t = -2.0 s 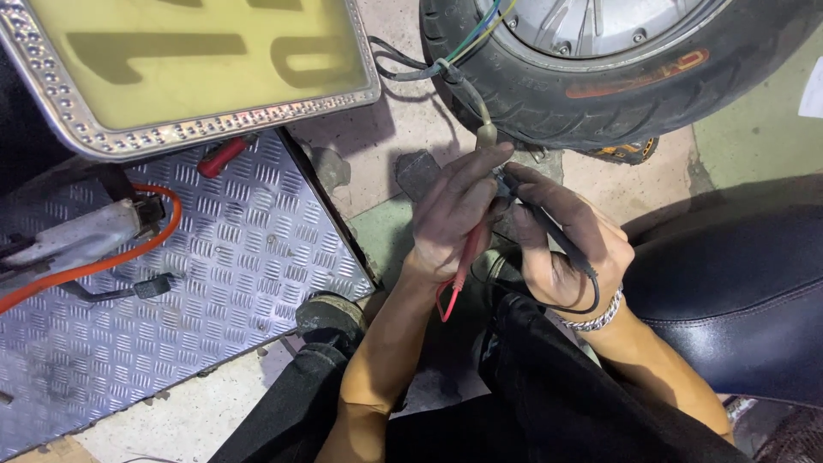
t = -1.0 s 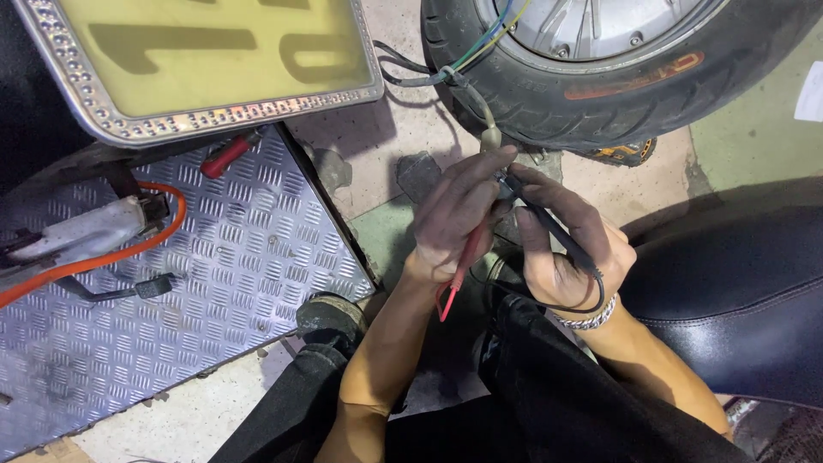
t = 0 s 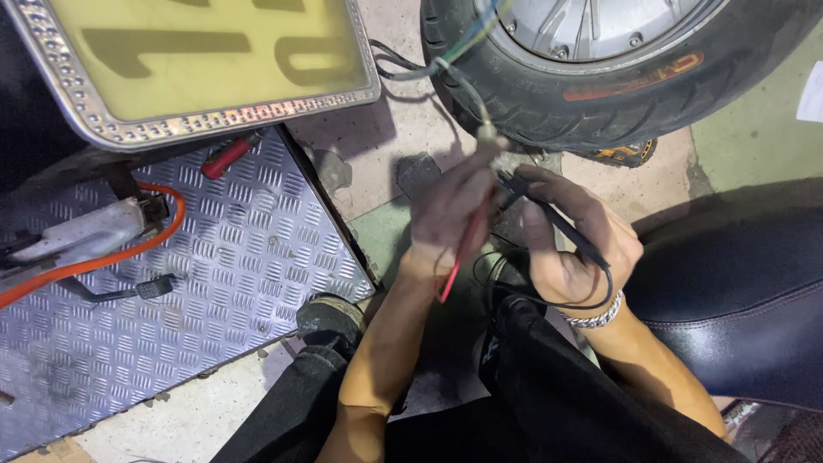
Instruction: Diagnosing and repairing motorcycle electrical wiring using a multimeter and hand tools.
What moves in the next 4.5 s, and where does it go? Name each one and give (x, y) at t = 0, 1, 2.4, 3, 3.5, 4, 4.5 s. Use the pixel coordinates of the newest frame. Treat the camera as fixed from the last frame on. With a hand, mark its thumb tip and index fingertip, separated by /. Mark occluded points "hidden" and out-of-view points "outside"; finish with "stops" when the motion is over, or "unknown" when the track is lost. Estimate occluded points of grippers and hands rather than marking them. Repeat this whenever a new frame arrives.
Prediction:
green digital multimeter: hidden (492, 193) (221, 322) outside outside outside (132, 430)
red test probe with lead: (464, 247) (493, 257) hidden outside stops
black test probe with lead: (563, 226) (553, 223) (370, 218) hidden hidden hidden hidden
orange sleeved cable: (103, 261) (103, 261) (103, 261) (103, 261) (103, 261) hidden outside
hub motor cable with white connector: (468, 90) (389, 40) (389, 40) (389, 40) (389, 40) (389, 40) hidden
left hand: (497, 190)/(490, 179) (488, 227)/(469, 170) (244, 304)/(200, 336) unknown
right hand: (526, 200)/(534, 187) (547, 233)/(548, 174) (359, 243)/(344, 218) outside outside outside (185, 238)/(198, 170)

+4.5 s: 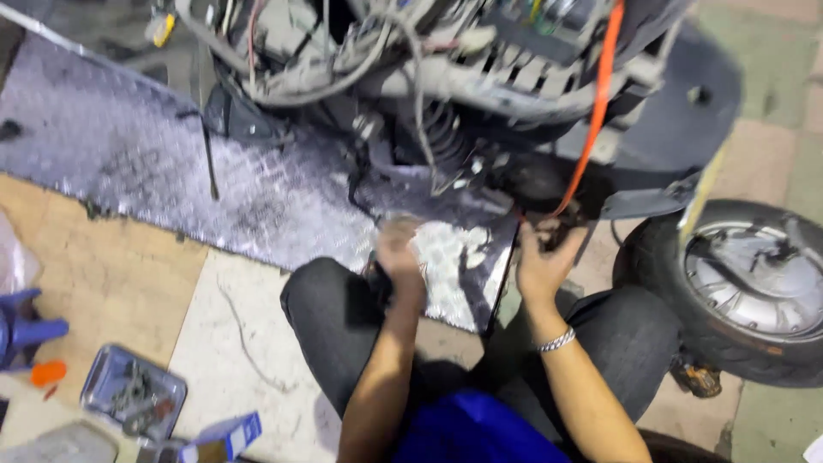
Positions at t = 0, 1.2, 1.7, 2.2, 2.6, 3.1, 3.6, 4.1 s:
green digital multimeter: (378, 273) (430, 250) (428, 257) (428, 257) (428, 257) hidden hidden hidden
red-handled screwdriver: hidden hidden hidden hidden (596, 385) (732, 190) (638, 21) (656, 3)
orange sleeved cable: (602, 90) (587, 68) (587, 68) (587, 68) (587, 68) (587, 68) (543, 78) (539, 150)
left hand: (415, 234)/(416, 229) (445, 267)/(416, 245) (490, 206)/(481, 206) (489, 282)/(490, 280) (554, 399)/(534, 378) (458, 113)/(450, 130) (476, 117)/(468, 145) (466, 102)/(469, 119)
right hand: (524, 224)/(563, 210) (457, 308)/(463, 297) (477, 308)/(491, 293) (502, 295)/(489, 306) (545, 382)/(544, 419) (664, 183)/(698, 277) outside (576, 7)/(597, 26)

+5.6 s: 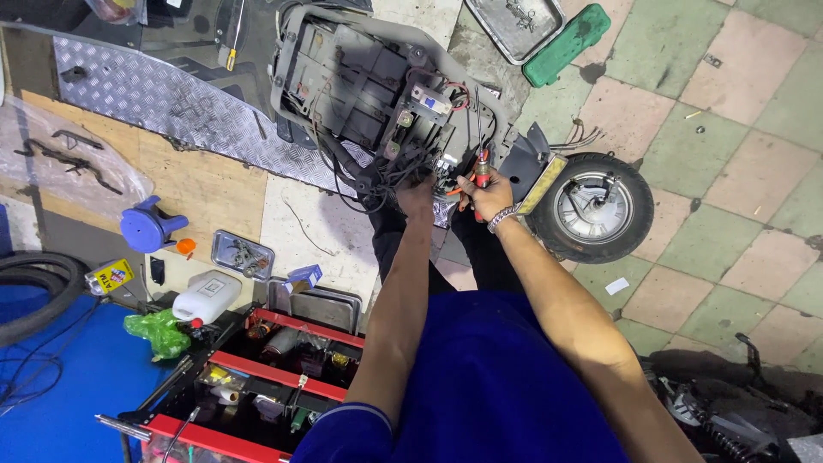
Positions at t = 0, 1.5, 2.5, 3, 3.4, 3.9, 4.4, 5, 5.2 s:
red-handled screwdriver: (481, 172) (456, 227) (492, 224) (486, 212) (485, 203) (475, 197) (464, 190) (467, 191) (481, 191)
orange sleeved cable: (454, 190) (467, 180) (473, 244) (473, 246) (478, 248) (457, 228) (486, 246) stops
left hand: (429, 170)/(419, 170) (410, 203)/(416, 210) (477, 193)/(478, 193) (476, 189)/(476, 190) (483, 180)/(487, 189) (494, 179)/(498, 189) (483, 181)/(487, 179) (477, 162)/(486, 178) (474, 168)/(481, 175)
right hand: (458, 180)/(468, 183) (443, 228)/(457, 234) (485, 232)/(493, 209) (482, 221)/(492, 206) (480, 224)/(489, 207) (483, 216)/(489, 208) (462, 197)/(490, 195) (490, 211)/(484, 196) (489, 186)/(503, 182)

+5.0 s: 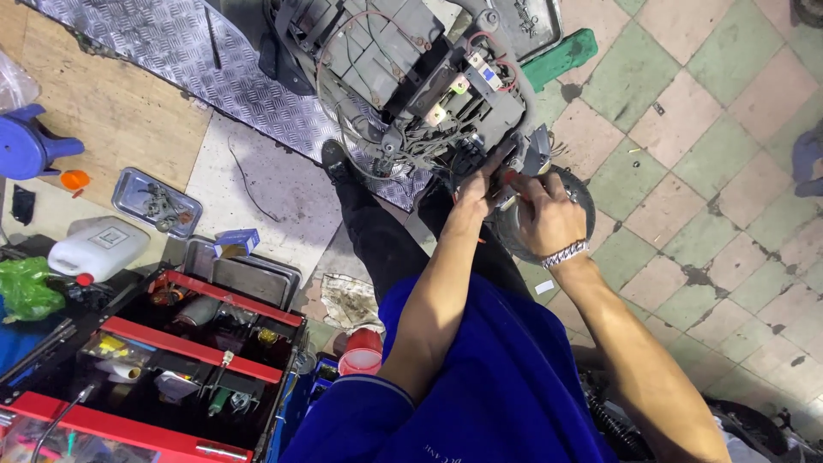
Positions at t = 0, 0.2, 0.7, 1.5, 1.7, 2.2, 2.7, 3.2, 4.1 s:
green digital multimeter: hidden hidden hidden hidden hidden hidden (387, 151) (384, 215) (395, 310)
red test probe with lead: hidden hidden hidden hidden hidden hidden (384, 173) (365, 225) (370, 256)
red-handled screwdriver: (509, 177) (513, 180) (518, 185) (350, 40) (349, 39) (332, 42) stops
orange sleeved cable: (481, 239) (478, 237) (481, 235) (459, 221) stops
left hand: (499, 150)/(501, 168) (489, 156)/(493, 165) (496, 160)/(499, 167) (351, 69)/(345, 38) (353, 64)/(340, 29) (313, 164)/(317, 166) (398, 154)/(387, 134) (369, 210)/(361, 204) (336, 237)/(341, 203)
right hand: (521, 202)/(518, 186) (520, 176)/(528, 175) (513, 203)/(527, 204) (354, 239)/(360, 226) (344, 250)/(351, 235) (370, 261)/(368, 245) (377, 266)/(381, 258) (376, 252)/(382, 252) (392, 321)/(413, 290)

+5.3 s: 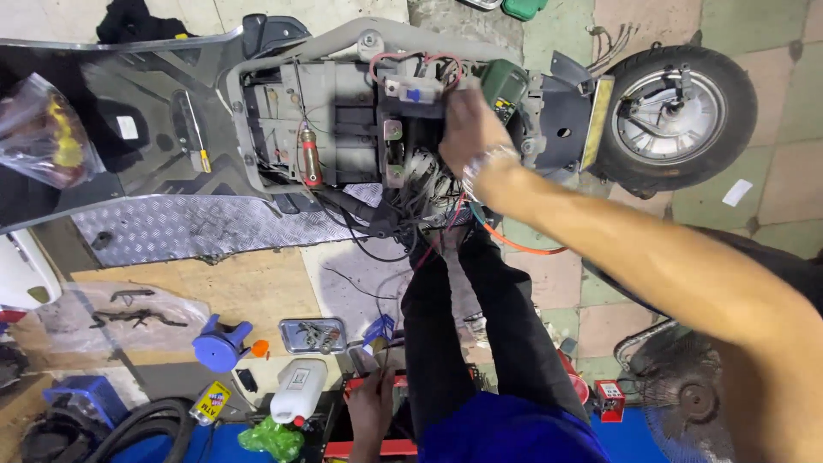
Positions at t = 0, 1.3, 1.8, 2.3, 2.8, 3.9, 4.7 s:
green digital multimeter: (503, 93) (501, 114) stops
red test probe with lead: (418, 268) (715, 338) (620, 271) (504, 177) (548, 222) (616, 229) (468, 209)
black test probe with lead: hidden (700, 324) (598, 255) (487, 168) (532, 219) (566, 216) (465, 217)
orange sleeved cable: (521, 247) (521, 247) (519, 254) (520, 255) (510, 255) (518, 258) (523, 205)
left hand: (391, 371)/(390, 387) (460, 223)/(468, 218) (458, 209)/(458, 205) (471, 206)/(460, 199) (464, 198)/(456, 197) (461, 202)/(457, 199) (466, 209)/(464, 203)
right hand: (474, 179)/(463, 151) (695, 356)/(693, 339) (585, 263)/(575, 273) (508, 186)/(499, 181) (524, 218)/(535, 246) (599, 223)/(595, 191) (471, 235)/(461, 224)

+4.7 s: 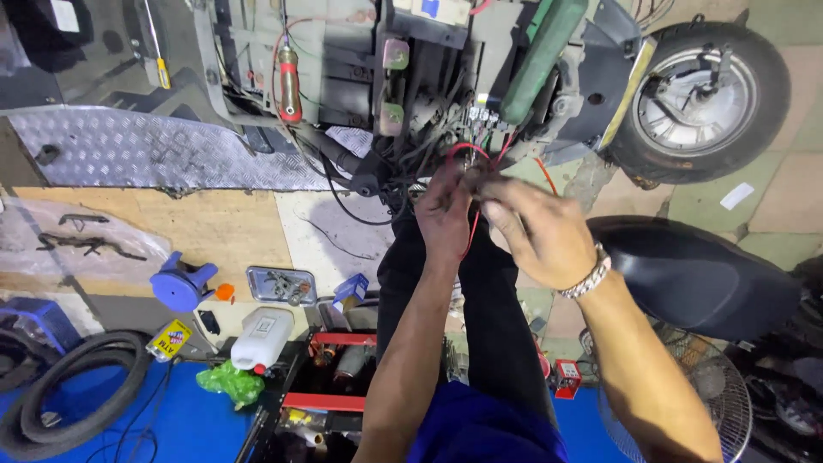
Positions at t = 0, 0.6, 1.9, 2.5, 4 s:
red test probe with lead: (486, 174) (671, 264) (513, 198) (516, 205) (543, 234)
black test probe with lead: (481, 184) (710, 323) hidden hidden hidden
orange sleeved cable: (545, 177) (513, 245) (510, 237) (505, 236) (516, 249)
left hand: (477, 174)/(476, 166) (486, 174)/(487, 169) (489, 182)/(491, 171) (501, 183)/(503, 171) (478, 244)/(472, 226)
right hand: (484, 206)/(475, 191) (661, 289)/(677, 278) (522, 176)/(512, 155) (516, 175)/(514, 161) (545, 181)/(543, 173)

